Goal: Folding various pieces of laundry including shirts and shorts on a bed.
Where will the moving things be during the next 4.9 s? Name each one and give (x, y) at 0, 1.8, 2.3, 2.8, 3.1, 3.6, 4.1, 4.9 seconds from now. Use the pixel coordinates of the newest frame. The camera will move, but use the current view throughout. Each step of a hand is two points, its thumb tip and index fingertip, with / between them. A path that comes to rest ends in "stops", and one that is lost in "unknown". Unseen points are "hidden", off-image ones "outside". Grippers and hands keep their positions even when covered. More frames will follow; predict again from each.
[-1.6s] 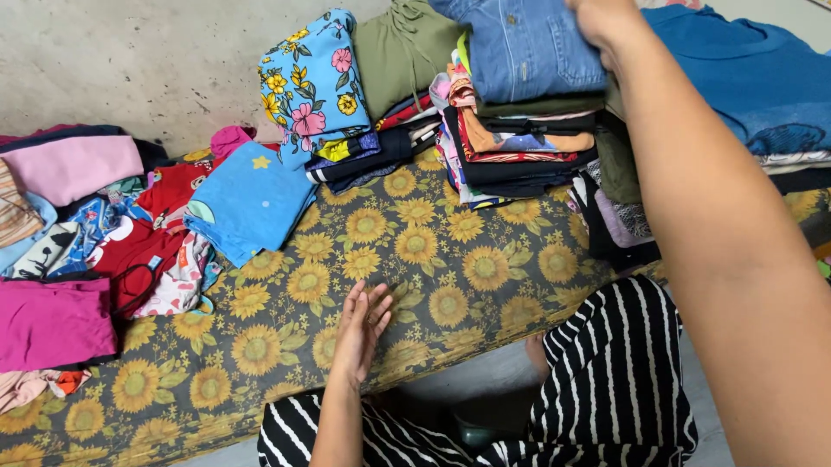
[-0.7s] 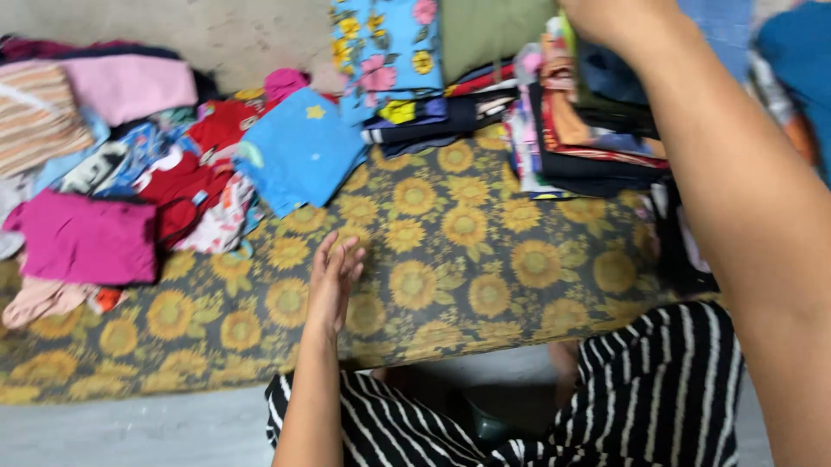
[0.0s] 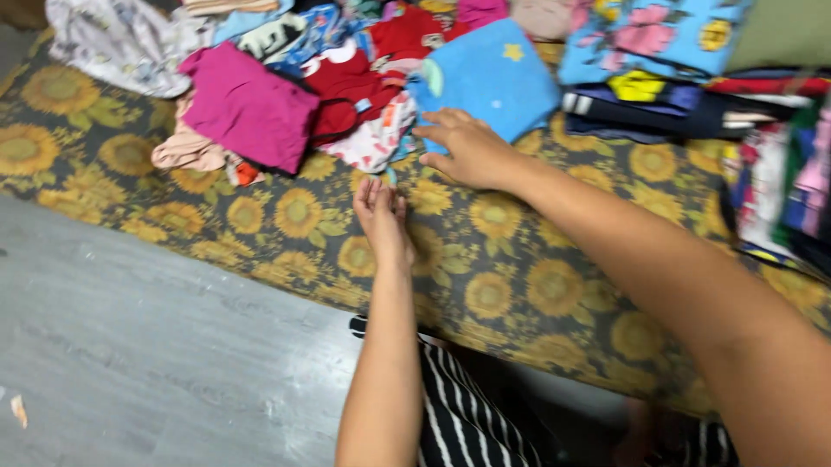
red T-shirt with white print: (345, 91) hidden outside outside (785, 317) (645, 299) (571, 232) hidden
left hand: (385, 188)/(372, 177) (486, 202)/(454, 166) (736, 297)/(686, 196) (696, 288)/(688, 256) (720, 292)/(734, 275) (830, 141)/(784, 129) (340, 3)/outside unknown

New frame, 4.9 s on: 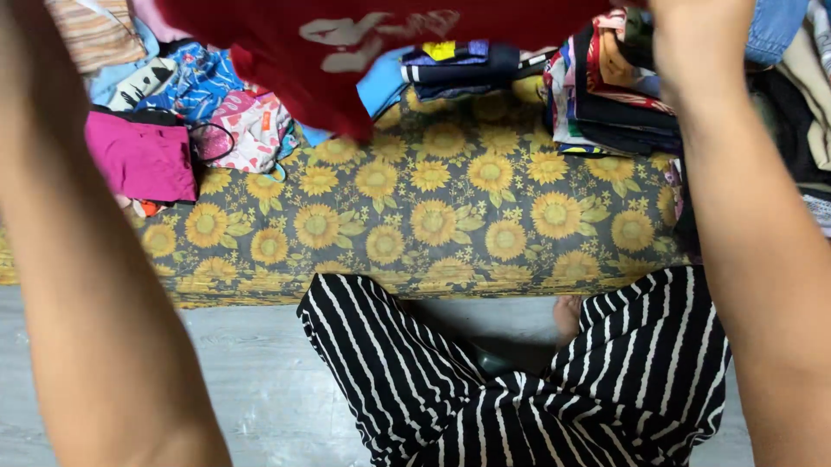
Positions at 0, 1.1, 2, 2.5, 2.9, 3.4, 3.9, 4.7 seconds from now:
red T-shirt with white print: hidden (456, 182) (464, 194) (469, 196) (470, 202) (474, 196) (455, 206) (456, 219)

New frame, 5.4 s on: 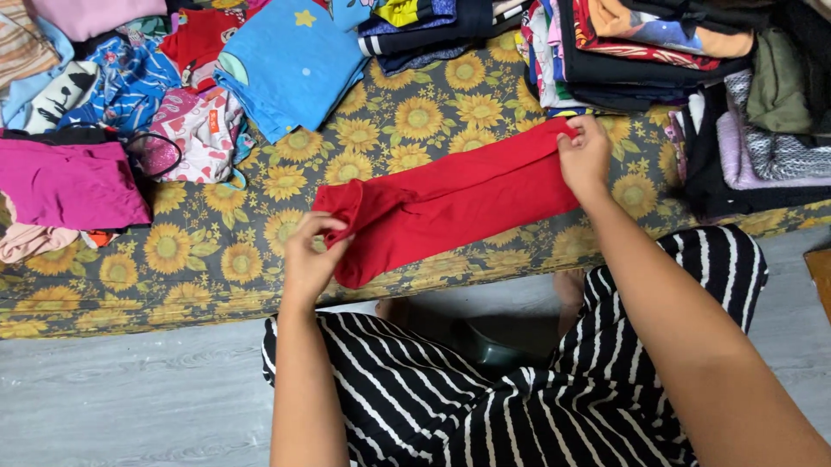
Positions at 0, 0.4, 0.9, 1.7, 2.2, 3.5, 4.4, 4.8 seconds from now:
red T-shirt with white print: (448, 201) (440, 201) (440, 197) (408, 205) (414, 203) (368, 216) (420, 112) (432, 172)
left hand: (354, 241)/(346, 232) (356, 235)/(341, 246) (324, 188)/(315, 174) (339, 188)/(317, 170) (337, 190)/(326, 169) (336, 209)/(318, 204) (343, 179)/(359, 174) (406, 199)/(403, 192)
right hand: (559, 138)/(567, 126) (563, 146)/(576, 132) (547, 149)/(570, 134) (462, 180)/(466, 155) (478, 186)/(504, 154) (363, 238)/(352, 202) (427, 175)/(427, 152) (440, 223)/(442, 192)

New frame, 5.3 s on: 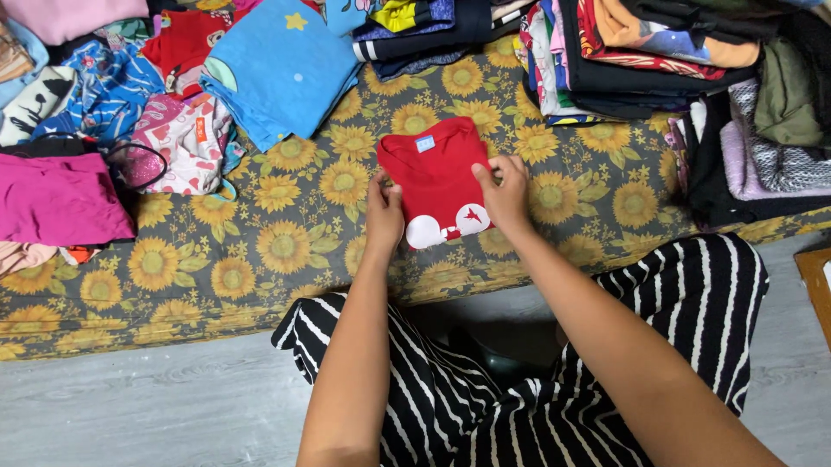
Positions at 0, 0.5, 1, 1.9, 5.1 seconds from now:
red T-shirt with white print: (436, 182) (440, 180) (441, 177) (428, 169) outside
left hand: (396, 186)/(388, 172) (413, 184)/(402, 180) (416, 180)/(415, 179) (413, 181)/(381, 158) (356, 191)/(355, 180)
right hand: (474, 169)/(488, 171) (484, 171)/(491, 171) (477, 151)/(485, 163) (453, 164)/(467, 132) unknown

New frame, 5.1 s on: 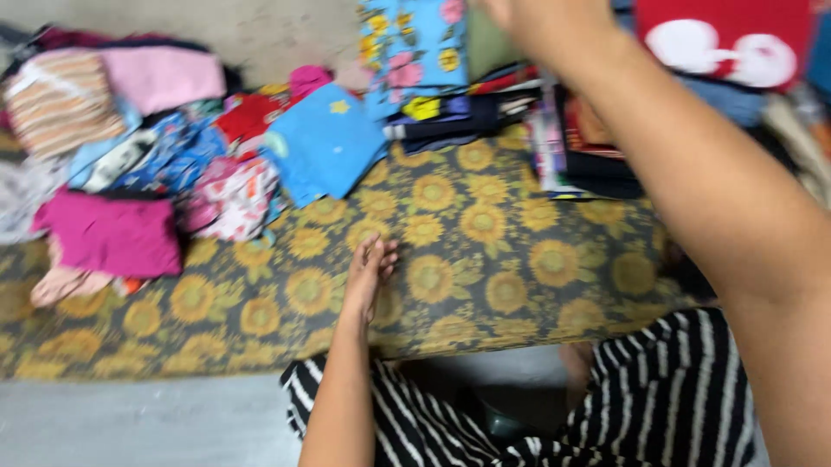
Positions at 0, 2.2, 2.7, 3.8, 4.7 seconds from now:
white T-shirt with pink hearts: (234, 198) (425, 177) (441, 237) (386, 228) (360, 142)
left hand: (379, 244)/(378, 235) (332, 237)/(323, 223) (461, 273)/(452, 259) (42, 113)/(91, 62) (70, 210)/(63, 176)

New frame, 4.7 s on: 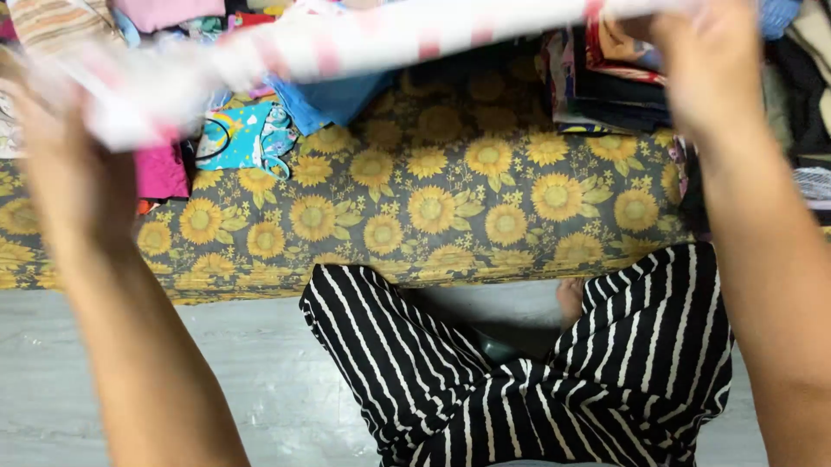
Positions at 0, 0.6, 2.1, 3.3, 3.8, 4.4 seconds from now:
white T-shirt with pink hearts: (364, 42) (444, 172) (448, 172) (446, 189) (448, 192) (449, 204)
left hand: (74, 86)/(66, 56) (315, 298)/(333, 263) (342, 242)/(326, 214) (345, 129)/(318, 115) (336, 147)/(331, 142) (327, 243)/(329, 234)
right hand: (654, 17)/outside (600, 236)/(578, 230) (575, 197)/(595, 174) (541, 127)/(528, 101) (540, 142)/(537, 136) (572, 191)/(564, 183)

